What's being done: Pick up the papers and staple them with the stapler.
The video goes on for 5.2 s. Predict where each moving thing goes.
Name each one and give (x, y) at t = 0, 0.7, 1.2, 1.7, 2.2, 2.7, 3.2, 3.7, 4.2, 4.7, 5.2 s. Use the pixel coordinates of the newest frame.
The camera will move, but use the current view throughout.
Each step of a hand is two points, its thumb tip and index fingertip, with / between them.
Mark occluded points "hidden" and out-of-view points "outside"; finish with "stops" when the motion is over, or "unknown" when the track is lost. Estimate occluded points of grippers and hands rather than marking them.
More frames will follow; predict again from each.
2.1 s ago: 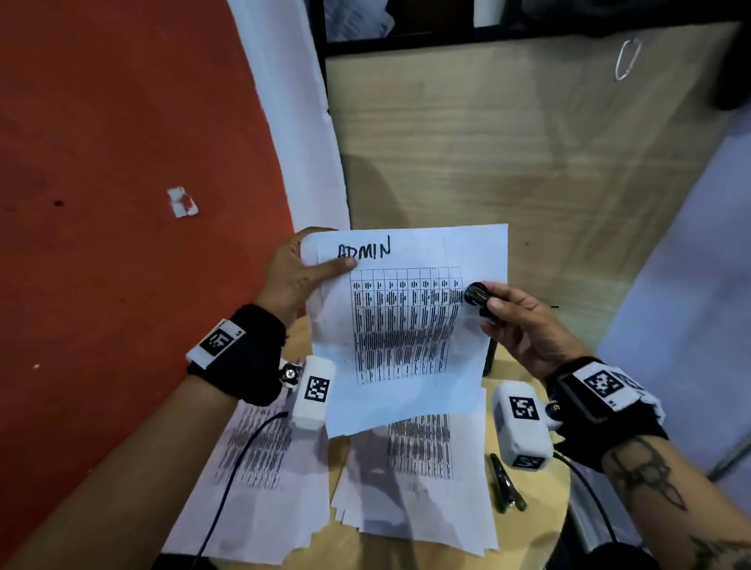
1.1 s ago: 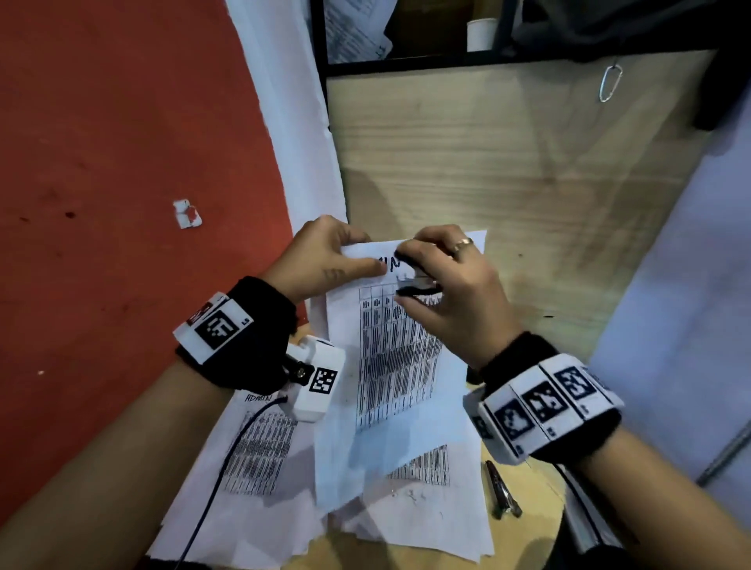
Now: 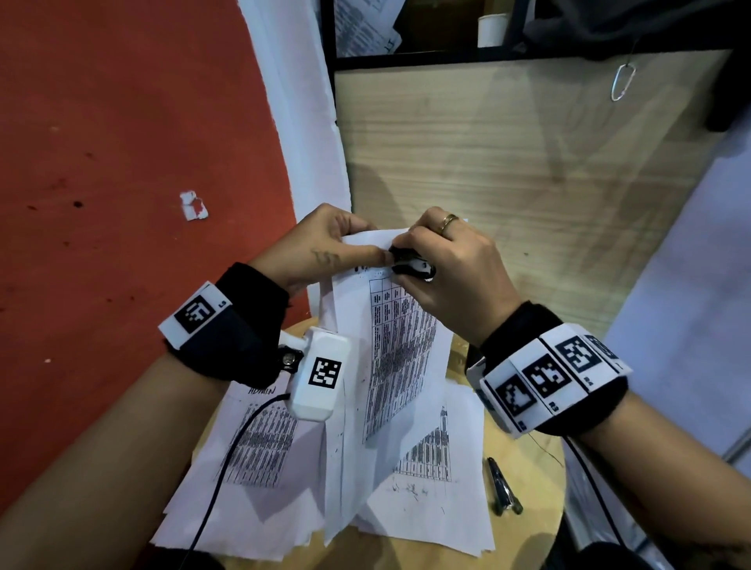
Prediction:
small black and silver staple remover: (412, 262) (430, 244) (439, 242) (424, 254) (447, 248) (427, 262) (417, 263) (413, 265) (410, 267) (404, 280) (400, 277)
set of printed ADMIN papers: (393, 356) (414, 348) (411, 343) (407, 347) (403, 348) (358, 338) (349, 346) (357, 355) (350, 350) (354, 345) (362, 356)
left hand: (396, 260)/(393, 256) (394, 246)/(394, 254) (404, 238)/(396, 240) (397, 251)/(399, 253) (392, 253)/(387, 254) (368, 250)/(358, 252) (362, 266)/(346, 263) (361, 266)/(348, 267) (361, 265)/(351, 262) (363, 262)/(349, 249) (389, 270)/(373, 276)
right hand: (396, 270)/(401, 250) (387, 261)/(408, 222) (400, 237)/(417, 232) (391, 265)/(408, 240) (406, 259)/(428, 235) (400, 283)/(412, 253) (385, 283)/(400, 252) (376, 279)/(392, 253) (377, 294)/(387, 250) (380, 313)/(377, 269) (383, 298)/(386, 255)

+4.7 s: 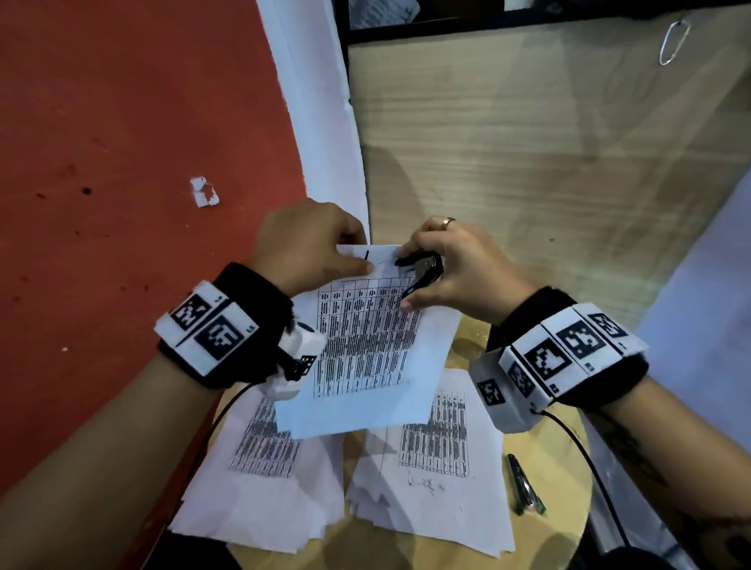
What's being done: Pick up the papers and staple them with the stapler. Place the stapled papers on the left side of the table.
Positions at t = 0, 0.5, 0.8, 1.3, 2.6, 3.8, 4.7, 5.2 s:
small black and silver staple remover: (422, 270) (418, 267) (420, 266) (419, 265) (438, 245) (445, 278) (448, 451) (451, 479)
set of printed ADMIN papers: (367, 341) (377, 354) (393, 359) (389, 357) (400, 345) (364, 313) (274, 415) (286, 438)
left hand: (378, 251)/(362, 236) (407, 261)/(389, 266) (413, 258)/(400, 262) (407, 266)/(403, 260) (400, 251)/(413, 246) (326, 230)/(314, 213) (257, 368)/(247, 357) (312, 389)/(298, 364)
right hand: (396, 307)/(393, 258) (399, 290)/(403, 243) (398, 284)/(403, 241) (398, 278)/(404, 244) (395, 262)/(413, 221) (450, 293)/(429, 264) (437, 435)/(449, 461) (447, 470)/(456, 476)

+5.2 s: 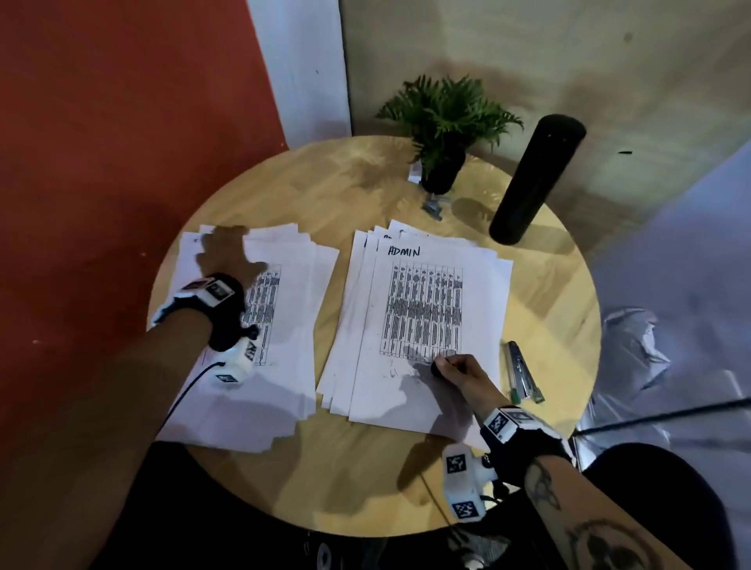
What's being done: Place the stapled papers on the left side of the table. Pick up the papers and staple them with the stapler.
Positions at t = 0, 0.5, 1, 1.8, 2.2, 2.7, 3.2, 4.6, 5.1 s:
small black and silver staple remover: (439, 369) (438, 369) (435, 371) (566, 202) (671, 205) (721, 190) (677, 179) (444, 94) (448, 89)
set of printed ADMIN papers: (244, 323) (230, 331) stops
set of printed ADMIN papers: (421, 320) (421, 320) (423, 315) (433, 255) (455, 290) (452, 287) (446, 302) (409, 347) (414, 353)
left hand: (267, 268)/(244, 236) (403, 299)/(369, 298) (396, 289)/(381, 280) (368, 239)/(366, 202) (341, 117)/(273, 24) (368, 62)/(337, 18) (399, 100)/(347, 69) (445, 51)/(381, 66) (463, 47)/(380, 63)
right hand: (435, 360)/(445, 365) (437, 361)/(449, 365) (431, 366)/(442, 366) (601, 210)/(556, 174) outside/(655, 149) outside/(693, 131) outside/(651, 139) (405, 160)/(423, 51) (408, 147)/(432, 50)

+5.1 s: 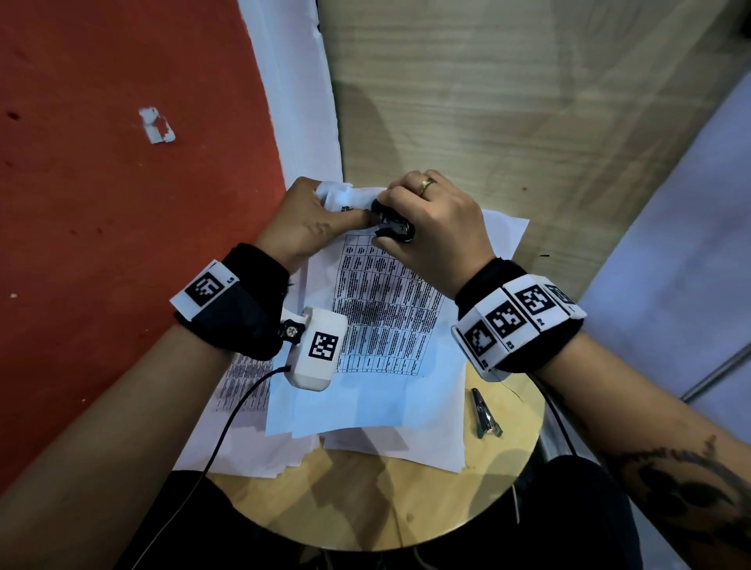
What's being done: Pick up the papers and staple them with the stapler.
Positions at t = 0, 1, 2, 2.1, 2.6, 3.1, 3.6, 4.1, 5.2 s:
small black and silver staple remover: (392, 221) (403, 209) (397, 188) (386, 197) (372, 205) (386, 192) (396, 214) (406, 186) (424, 208)
set of printed ADMIN papers: (384, 311) (389, 315) (376, 309) (372, 309) (404, 305) (398, 304) (369, 277) (369, 277) (383, 301)
left hand: (391, 212)/(369, 212) (376, 212)/(368, 208) (373, 199)/(339, 218) (375, 198)/(359, 221) (355, 199)/(352, 217) (365, 200)/(356, 225) (359, 178)/(346, 192) (349, 199)/(346, 200) (374, 210)/(361, 212)
right hand: (379, 239)/(385, 210) (363, 222)/(390, 159) (371, 202)/(390, 174) (373, 213)/(383, 174) (376, 220)/(366, 162) (381, 213)/(376, 163) (399, 232)/(390, 198) (386, 201)/(393, 167) (401, 192)/(407, 209)

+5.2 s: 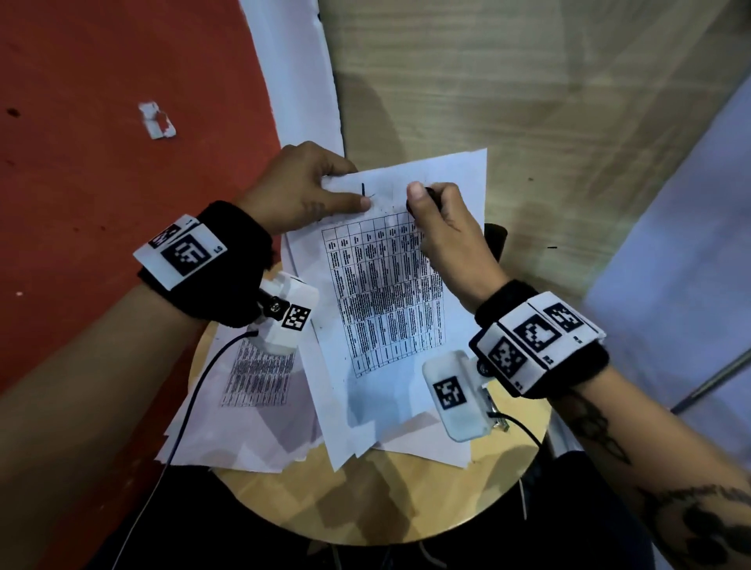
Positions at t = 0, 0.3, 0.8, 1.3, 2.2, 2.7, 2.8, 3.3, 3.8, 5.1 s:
small black and silver staple remover: (427, 200) (405, 212) (391, 211) (390, 212) (390, 209) (389, 211) (388, 212) (402, 215) (409, 208) (402, 223)
set of printed ADMIN papers: (386, 296) (385, 302) (388, 316) (388, 320) (386, 318) (387, 321) (385, 321) (398, 328) (409, 326) (337, 267)
left hand: (376, 202)/(363, 204) (383, 206)/(365, 206) (391, 205)/(364, 216) (393, 208)/(364, 216) (394, 206)/(374, 212) (387, 215)/(376, 212) (385, 218)/(374, 214) (385, 221)/(379, 212) (380, 203)/(378, 202) (289, 249)/(270, 219)
right hand: (403, 183)/(410, 200) (392, 240)/(397, 195) (385, 244)/(383, 202) (384, 238)/(385, 203) (386, 235)/(385, 201) (383, 229)/(385, 203) (378, 225)/(384, 203) (372, 233)/(388, 204) (369, 227)/(392, 196) (414, 230)/(403, 218)

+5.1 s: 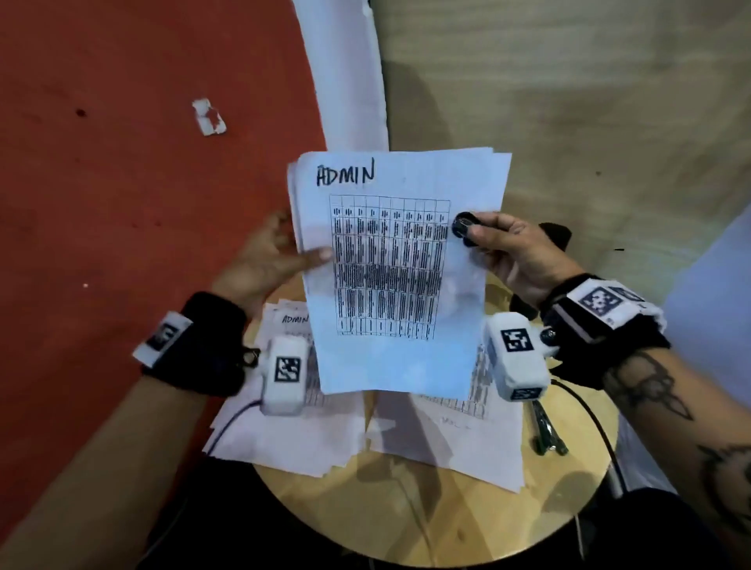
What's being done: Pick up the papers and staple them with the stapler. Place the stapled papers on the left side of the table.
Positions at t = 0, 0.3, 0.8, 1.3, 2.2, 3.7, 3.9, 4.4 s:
small black and silver staple remover: (467, 228) (459, 295) (481, 422) (479, 424) (525, 390) (603, 218) (600, 215) (508, 182)
set of printed ADMIN papers: (390, 273) (339, 303) (302, 373) (296, 376) stops
set of printed ADMIN papers: (448, 421) (448, 421) (448, 421) (448, 421) (483, 320) hidden hidden hidden
left hand: (341, 253)/(320, 219) (306, 285)/(293, 273) (284, 353)/(259, 333) (435, 355)/(414, 349) (442, 332)/(440, 323) (475, 167)/(443, 174) (473, 175)/(437, 182) (476, 161)/(438, 168)
right hand: (485, 237)/(466, 221) (432, 308)/(452, 292) (463, 439)/(479, 419) (459, 438)/(478, 416) (504, 390)/(515, 383) (582, 209)/(599, 199) (543, 226)/(586, 184) (473, 210)/(490, 146)

